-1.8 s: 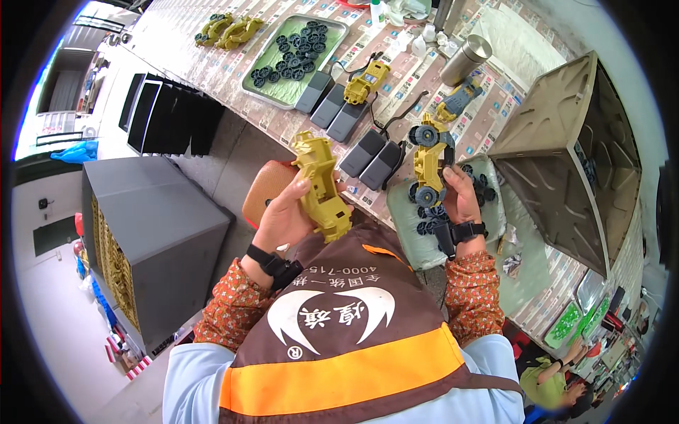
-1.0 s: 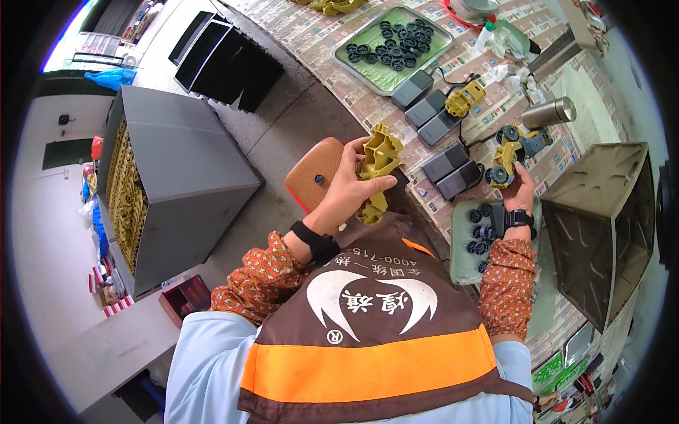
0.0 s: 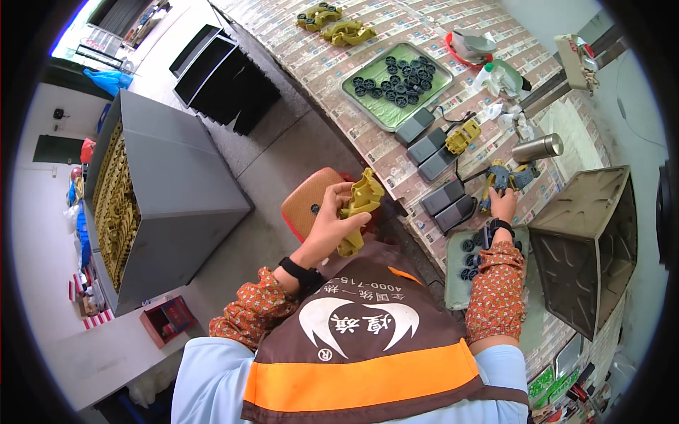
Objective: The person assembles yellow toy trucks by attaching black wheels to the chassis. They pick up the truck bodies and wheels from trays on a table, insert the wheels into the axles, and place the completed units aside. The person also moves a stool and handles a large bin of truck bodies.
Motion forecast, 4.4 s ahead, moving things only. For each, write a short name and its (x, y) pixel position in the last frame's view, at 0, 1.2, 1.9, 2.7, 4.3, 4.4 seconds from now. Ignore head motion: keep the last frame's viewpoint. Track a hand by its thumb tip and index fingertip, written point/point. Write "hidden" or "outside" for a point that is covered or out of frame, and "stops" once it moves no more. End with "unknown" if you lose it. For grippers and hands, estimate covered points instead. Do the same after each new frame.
yellow toy truck chassis: (359, 209) (360, 204) (386, 228) (417, 238) (412, 236) (402, 232)
left hand: (367, 214)/(354, 188) (353, 203)/(369, 184) (389, 226)/(399, 217) (420, 240)/(426, 231) (425, 247)/(429, 228) (416, 242)/(419, 220)
right hand: (491, 189)/(502, 191) (371, 225)/(378, 215) (479, 275)/(483, 270) (475, 249)/(484, 249) (432, 261)/(445, 258) (424, 256)/(436, 253)

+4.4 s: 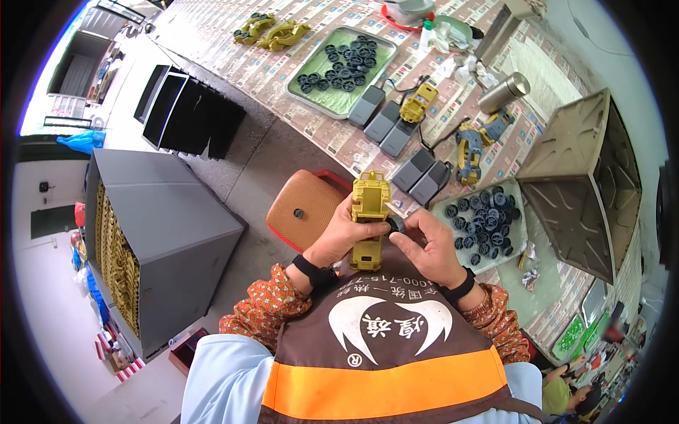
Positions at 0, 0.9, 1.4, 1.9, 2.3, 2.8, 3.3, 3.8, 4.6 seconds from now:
yellow toy truck chassis: (368, 218) (295, 205) (298, 203) (323, 190) (321, 194) (318, 198) (313, 201) (310, 207) (313, 207)
assembled yellow and grey toy truck: (469, 155) (469, 155) (471, 154) (475, 158) (469, 159) (453, 138) (434, 157) (422, 163) (425, 171)
black toy wheel: (396, 225) (319, 204) (322, 198) (348, 188) (345, 192) (341, 194) (337, 197) stops
left hand: (385, 225)/(384, 201) (310, 207)/(309, 193) (314, 203)/(310, 189) (339, 193)/(337, 176) (336, 194)/(332, 169) (331, 196)/(329, 174) (329, 200)/(329, 186) (323, 204)/(318, 180) (326, 204)/(324, 186)
right hand: (394, 238)/(407, 231) (458, 153)/(463, 151) (471, 157)/(479, 162) (483, 165)/(477, 158) (474, 164)/(469, 160) (450, 169)/(464, 157) (439, 182)/(428, 175) (433, 192)/(418, 185) (429, 194)/(422, 189)

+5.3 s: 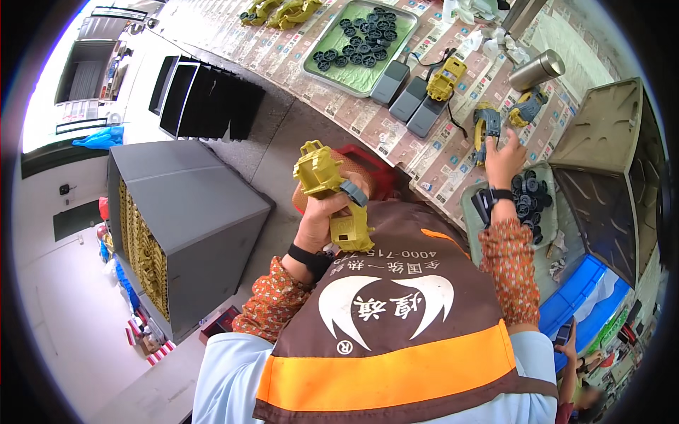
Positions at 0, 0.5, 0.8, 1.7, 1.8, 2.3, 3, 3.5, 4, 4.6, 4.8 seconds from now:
yellow toy truck chassis: (333, 196) (367, 190) (367, 180) (372, 184) (372, 184) (368, 184) (363, 188) (361, 191) (362, 193) (299, 210) (273, 239)
black toy wheel: (354, 193) (398, 181) (414, 172) (399, 159) (399, 160) (393, 159) (384, 161) (381, 165) (382, 168) (287, 183) (247, 224)
left hand: (348, 196)/(347, 175) (380, 183)/(376, 163) (357, 166)/(368, 141) (376, 190)/(369, 152) (379, 191)/(363, 150) (376, 192)/(362, 154) (369, 193)/(361, 161) (368, 195)/(357, 162) (369, 196)/(357, 161) (297, 204)/(280, 182) (268, 238)/(250, 219)
right hand: (487, 135)/(501, 131) (404, 180)/(399, 175) (417, 174)/(419, 170) (396, 167)/(407, 158) (396, 168)/(406, 160) (394, 166)/(396, 158) (388, 174)/(382, 152) (389, 177)/(382, 154) (389, 179)/(382, 153) (292, 192)/(279, 172) (256, 231)/(240, 218)

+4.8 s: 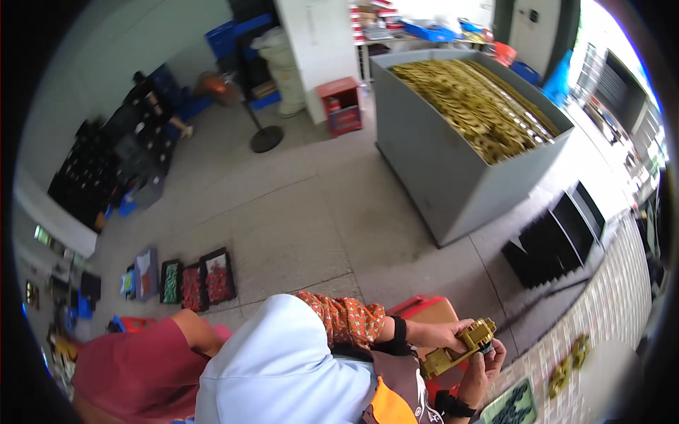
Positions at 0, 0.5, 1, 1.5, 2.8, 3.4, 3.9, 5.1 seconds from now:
yellow toy truck chassis: (459, 348) (434, 337) (444, 323) (398, 329) (366, 299) (376, 324) (409, 367) (398, 380)
black toy wheel: (486, 347) (468, 340) (473, 396) (454, 382) (410, 300) (418, 335) (429, 385) (415, 406)
left hand: (465, 352)/(483, 336) (443, 333)/(454, 327) (454, 317)/(473, 327) (407, 327)/(419, 321) (371, 288)/(391, 274) (390, 314)/(407, 303) (419, 371)/(437, 359) (427, 374)/(415, 383)
right hand: (479, 354)/(492, 341) (461, 348)/(478, 334) (471, 404)/(482, 393) (453, 386)/(463, 377) (406, 306)/(418, 289) (407, 342)/(427, 326) (417, 388)/(440, 383) (403, 406)/(427, 411)

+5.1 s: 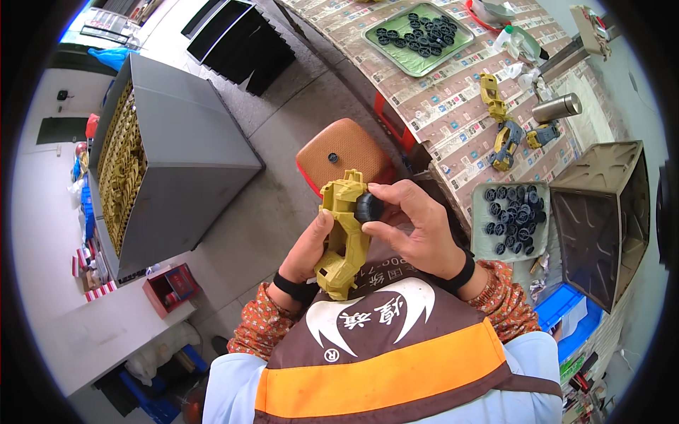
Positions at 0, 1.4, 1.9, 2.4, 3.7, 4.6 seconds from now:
yellow toy truck chassis: (344, 233) (364, 252) (372, 259) (372, 258) (472, 190) (454, 167)
black toy wheel: (368, 209) (400, 238) (407, 251) (404, 252) (489, 166) (472, 136)
left hand: (318, 206)/(356, 200) (345, 223)/(390, 230) (367, 238)/(398, 238) (364, 238)/(398, 241) (478, 175)/(480, 176) (463, 153)/(465, 150)
right hand: (373, 226)/(375, 189) (400, 248)/(407, 211) (404, 268)/(392, 213) (403, 268)/(390, 213) (490, 236)/(501, 228) (481, 204)/(485, 182)

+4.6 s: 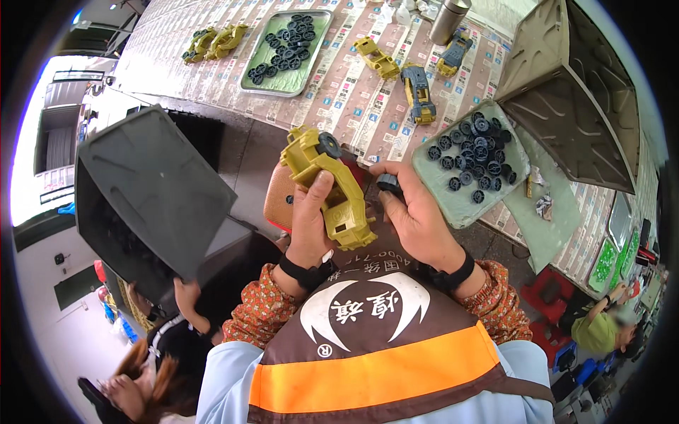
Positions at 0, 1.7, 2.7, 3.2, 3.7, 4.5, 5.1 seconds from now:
yellow toy truck chassis: (329, 188) (298, 186) (305, 203) (295, 216) (294, 199) (314, 199) (351, 164)
black toy wheel: (329, 145) (289, 143) (302, 155) (289, 168) (291, 150) hidden hidden
black toy wheel: (389, 184) (349, 204) (348, 245) (347, 259) (332, 238) hidden hidden
left hand: (324, 172)/(336, 160) (295, 169)/(291, 160) (285, 189)/(316, 172) (269, 223)/(311, 195) (264, 180)/(308, 177) (330, 206)/(320, 159) (347, 175)/(353, 148)
right hand: (386, 197)/(378, 174) (363, 193)/(336, 188) (345, 250)/(330, 232) (345, 268)/(329, 244) (358, 205)/(325, 232) (334, 197)/(333, 154) (379, 201)/(380, 182)

